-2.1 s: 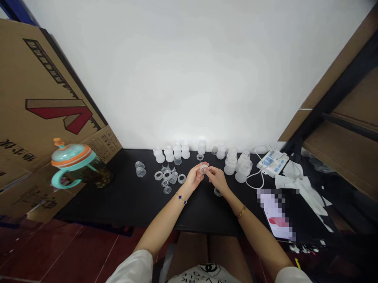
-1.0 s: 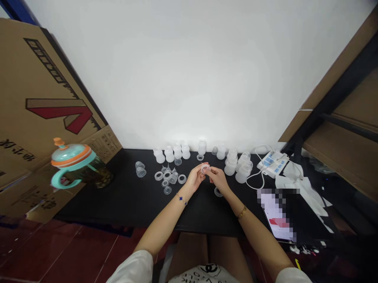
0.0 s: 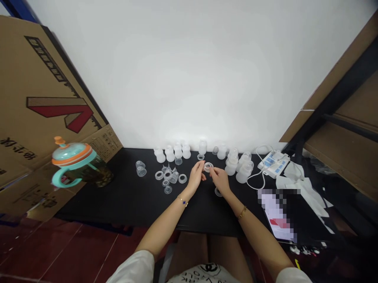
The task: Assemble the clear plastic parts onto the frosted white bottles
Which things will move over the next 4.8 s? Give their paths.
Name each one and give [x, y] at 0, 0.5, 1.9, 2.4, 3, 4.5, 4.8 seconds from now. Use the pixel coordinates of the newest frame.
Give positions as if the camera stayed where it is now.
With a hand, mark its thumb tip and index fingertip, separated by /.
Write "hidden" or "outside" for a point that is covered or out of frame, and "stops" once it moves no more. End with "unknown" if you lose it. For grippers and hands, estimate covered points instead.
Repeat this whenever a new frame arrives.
left hand: [205, 163]/[206, 163] [206, 166]/[209, 166] [206, 170]/[207, 168] stops
right hand: [210, 167]/[211, 178] [208, 168]/[210, 179] [209, 170]/[206, 169] [209, 169]/[207, 170] [209, 168]/[208, 169] [209, 169]/[209, 166] [209, 168]/[208, 165]

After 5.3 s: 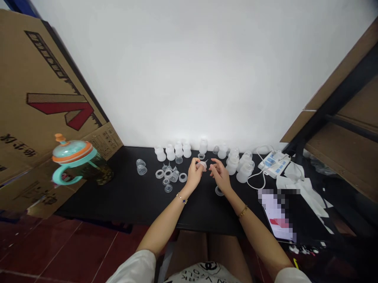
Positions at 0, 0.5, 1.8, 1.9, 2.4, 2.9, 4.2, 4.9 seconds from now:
clear screw ring with nipple: [203, 165] [204, 165] [207, 166] [207, 167] [208, 169] [210, 167] [210, 171] [210, 173]
left hand: [203, 165]/[200, 163] [207, 164]/[202, 163] [213, 170]/[208, 159] [213, 171]/[208, 158] [213, 172]/[209, 160] [214, 172]/[209, 163] [211, 175]/[211, 167] [210, 178]/[211, 170]
right hand: [211, 165]/[210, 160] [212, 163]/[209, 160] [210, 166]/[208, 162] [209, 167]/[207, 163] [210, 166]/[210, 168] [215, 163]/[211, 164] [211, 166]/[209, 167] [210, 169]/[208, 171]

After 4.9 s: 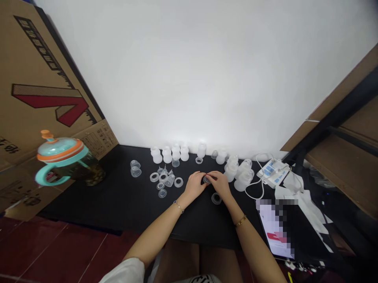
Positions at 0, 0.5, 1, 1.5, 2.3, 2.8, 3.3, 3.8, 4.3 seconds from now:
frosted white bottle: [184, 154] [184, 154] [184, 154] [184, 154] [184, 154] [185, 154] [192, 159] [193, 169] [189, 171]
left hand: [206, 184]/[208, 176] [207, 184]/[208, 176] [204, 173]/[203, 174] [201, 175]/[201, 177] [196, 173]/[195, 171] [189, 160]/[184, 150] [191, 158]/[190, 158] [188, 158]/[188, 159] [187, 160]/[191, 161]
right hand: [208, 175]/[205, 176] [208, 176]/[205, 176] [208, 172]/[209, 177] [212, 171]/[213, 177] [214, 179]/[215, 182] [214, 179]/[215, 182] [213, 179]/[214, 182] [213, 180]/[211, 176] [206, 180]/[205, 176]

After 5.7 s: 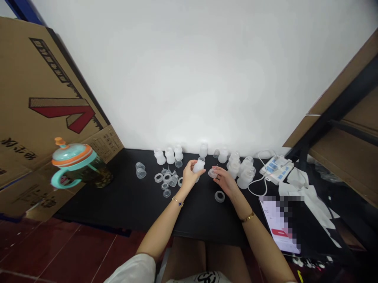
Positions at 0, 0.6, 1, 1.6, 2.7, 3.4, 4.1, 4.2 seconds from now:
frosted white bottle: [198, 166] [202, 169] [202, 171] stops
left hand: [205, 170]/[198, 163] [206, 174]/[204, 165] [205, 176]/[205, 167] [208, 179]/[207, 169] stops

